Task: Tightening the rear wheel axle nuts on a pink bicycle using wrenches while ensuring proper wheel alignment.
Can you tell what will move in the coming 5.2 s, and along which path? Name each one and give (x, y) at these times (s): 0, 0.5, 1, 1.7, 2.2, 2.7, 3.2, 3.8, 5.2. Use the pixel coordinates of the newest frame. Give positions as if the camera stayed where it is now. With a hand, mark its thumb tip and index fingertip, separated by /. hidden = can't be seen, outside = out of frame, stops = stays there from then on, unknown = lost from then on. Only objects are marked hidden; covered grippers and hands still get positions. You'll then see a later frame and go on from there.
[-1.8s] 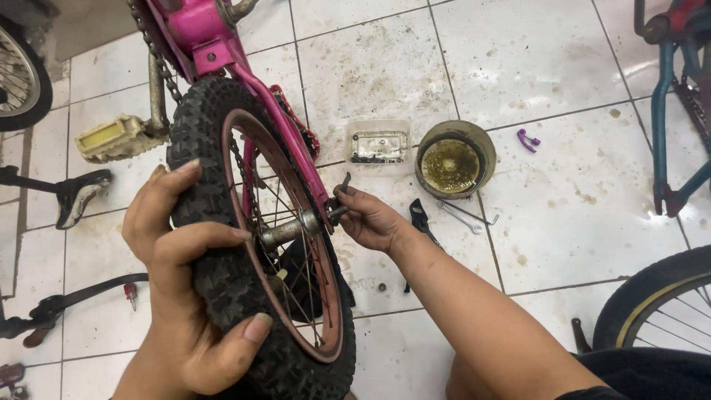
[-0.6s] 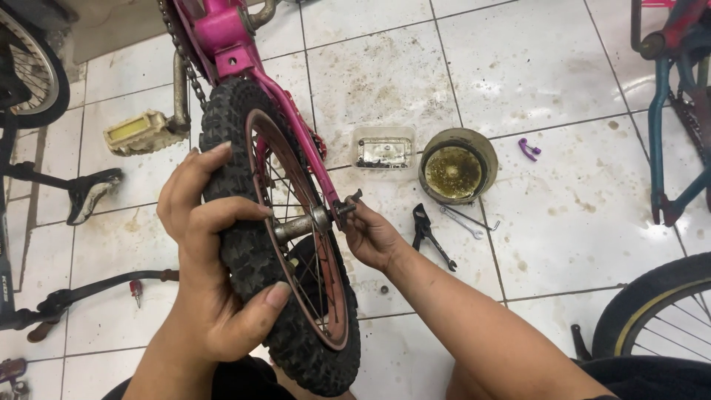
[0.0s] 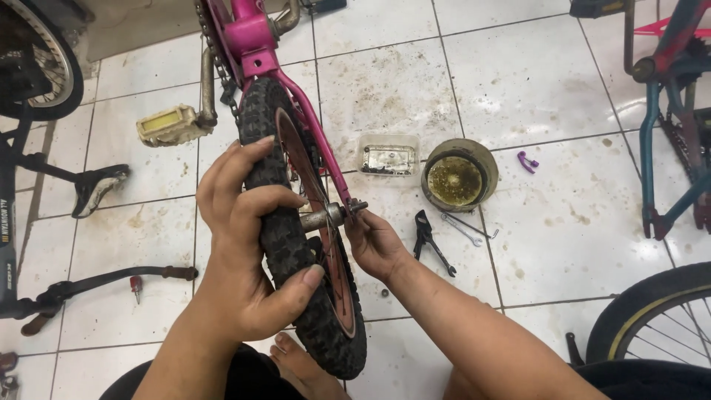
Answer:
pink bicycle: (280, 161) (261, 169) (257, 174) (224, 148) (230, 141) (246, 130) (259, 125) (264, 123) (257, 136)
flat black wrench: (354, 220) (357, 224) (400, 194) (371, 204) (345, 181) (335, 175) (336, 176) (344, 176) (339, 169)
left hand: (317, 279)/(301, 203) (312, 284)/(298, 210) (311, 282)/(294, 214) (302, 276)/(286, 207) (309, 281)/(293, 210) (314, 282)/(298, 204) (316, 278)/(303, 204) (318, 276)/(302, 208) (316, 287)/(301, 210)
right hand: (359, 213)/(354, 206) (367, 214)/(363, 214) (405, 175)/(379, 183) (363, 220)/(361, 219) (343, 192)/(348, 199) (337, 183)/(334, 185) (336, 181)/(339, 183) (342, 185)/(343, 184) (333, 176)/(334, 177)

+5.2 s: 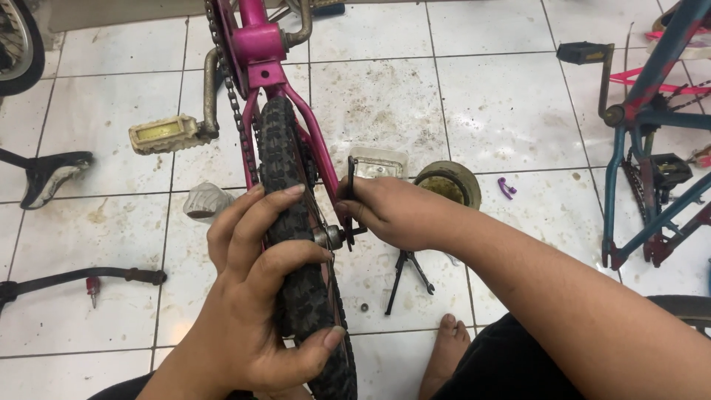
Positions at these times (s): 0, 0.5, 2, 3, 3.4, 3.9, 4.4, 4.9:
flat black wrench: (350, 200) (355, 204) (352, 189) (356, 181) (353, 179) (359, 192) (365, 194) (409, 186)
left hand: (334, 340)/(326, 258) (331, 343)/(326, 259) (334, 346)/(326, 261) (340, 346)/(332, 258) (346, 349)/(333, 261) (344, 344)/(331, 261) (345, 347)/(332, 261) (342, 350)/(333, 264)
right hand: (344, 207)/(343, 207) (348, 214)/(350, 217) (344, 198)/(345, 202) (347, 181)/(345, 192) (345, 178)/(341, 195) (354, 177)/(348, 198) (361, 182)/(356, 202) (397, 189)/(386, 181)

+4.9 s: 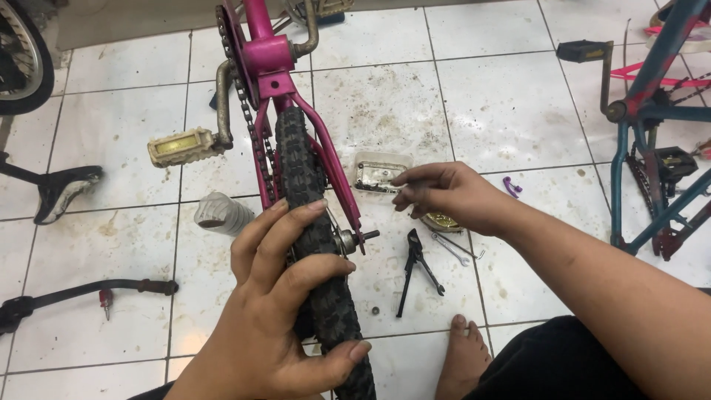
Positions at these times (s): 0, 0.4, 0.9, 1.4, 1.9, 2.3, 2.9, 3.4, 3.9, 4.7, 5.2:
pink bicycle: (298, 180) (303, 185) (308, 189) (308, 185) (312, 178) (315, 175) (323, 175) stops
flat black wrench: (417, 191) (423, 225) (398, 272) (376, 273) (373, 283) (373, 283) (377, 297) stops
left hand: (362, 353)/(350, 269) (359, 352)/(349, 272) (357, 354)/(348, 271) (359, 354)/(352, 273) (369, 347)/(350, 270) (367, 348)/(348, 273) (364, 340)/(341, 268) stops
right hand: (406, 195)/(394, 187) (417, 249)/(418, 243) (393, 269)/(402, 292) (381, 277)/(380, 298) (370, 268)/(366, 291) (368, 264)/(365, 288) (365, 261)/(364, 298) (368, 280)/(370, 304) (365, 274)/(363, 313) (367, 265)/(363, 308) (365, 270)/(362, 295)

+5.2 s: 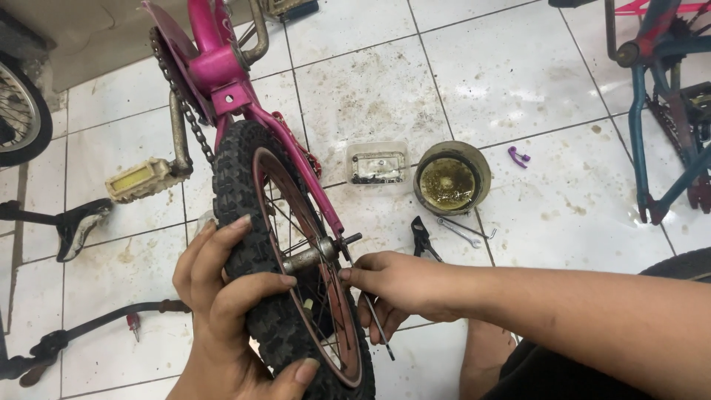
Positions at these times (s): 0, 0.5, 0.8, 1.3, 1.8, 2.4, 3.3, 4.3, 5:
pink bicycle: (260, 192) (254, 192) (251, 193) (253, 194) (255, 195) (254, 193) (250, 198) (253, 208) (248, 203)
flat black wrench: (368, 300) (410, 287) (386, 270) (371, 298) (367, 301) (366, 286) (359, 291) (366, 239) (341, 219)
left hand: (320, 358)/(293, 284) (326, 360)/(298, 281) (326, 360)/(298, 278) (326, 362)/(297, 279) (318, 363)/(295, 282) (324, 360)/(297, 282) (325, 366)/(302, 285) stops
right hand: (348, 273)/(351, 298) (385, 284)/(393, 284) (376, 269)/(373, 269) (363, 284)/(356, 261) (359, 289)/(346, 290) (348, 263)/(350, 283) (387, 306)/(356, 290) (353, 259)/(347, 248) (341, 237)/(334, 232)

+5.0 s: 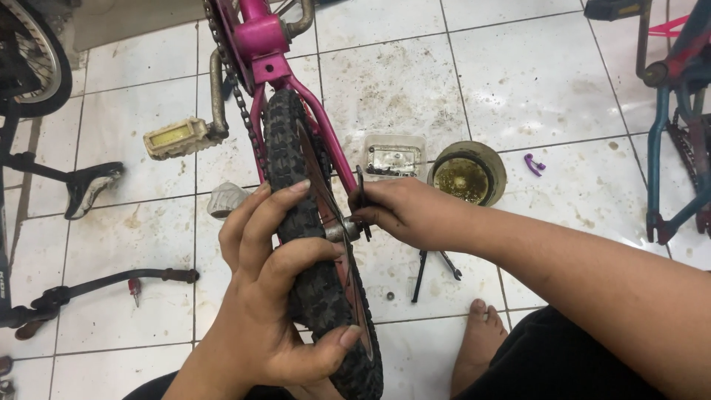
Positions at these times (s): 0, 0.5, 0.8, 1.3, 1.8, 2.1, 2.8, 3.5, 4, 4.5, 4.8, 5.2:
pink bicycle: (291, 167) (295, 167) (296, 167) (289, 186) (293, 215) (301, 196) stops
flat black wrench: (362, 202) (355, 199) (356, 199) (380, 217) (429, 235) hidden hidden (385, 270) stops
black kickstand with spring: (422, 262) (422, 262) (422, 262) (422, 262) (422, 262) (422, 262) (422, 262) (419, 266) (423, 272) (419, 266) (422, 298) (459, 391)
left hand: (355, 337)/(340, 253) (351, 338)/(340, 257) (351, 339)/(339, 259) (347, 340)/(335, 257) (335, 327)/(311, 211) (236, 249)/(235, 198) (218, 267)/(208, 246) (246, 265)/(232, 243) (248, 262)/(231, 245) (265, 261)/(251, 238) (270, 264)/(253, 234) (201, 204)/(192, 203)
right hand: (365, 217)/(358, 212) (357, 210)/(353, 212) (354, 206)/(355, 212) (373, 234)/(366, 233) (429, 244)/(447, 251) (424, 251)/(423, 231) (416, 251)/(419, 244) (422, 251)/(436, 250) (409, 257)/(409, 263) (407, 230)/(400, 240) (410, 210)/(402, 210) (453, 205)/(437, 206)

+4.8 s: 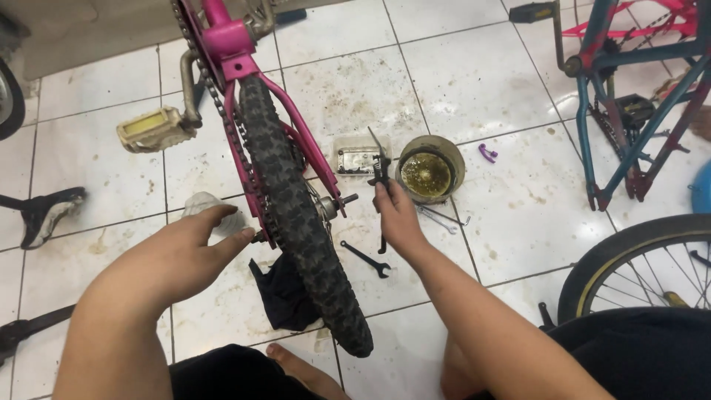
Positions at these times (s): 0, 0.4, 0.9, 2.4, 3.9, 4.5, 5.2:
black kickstand with spring: (383, 189) (405, 186) (363, 137) (408, 57) hidden hidden (356, 148)
left hand: (246, 235)/(227, 216) (174, 165)/(165, 173) (319, 104)/(300, 72) (349, 83)/(304, 110) (304, 152)/(298, 128) (380, 248)/(364, 186) (320, 170)/(323, 164)
right hand: (378, 188)/(371, 191) (413, 161)/(400, 170) (398, 172)/(392, 174) (425, 122)/(444, 118) (382, 206)/(398, 233) (349, 202)/(357, 213) (361, 211)/(341, 172)

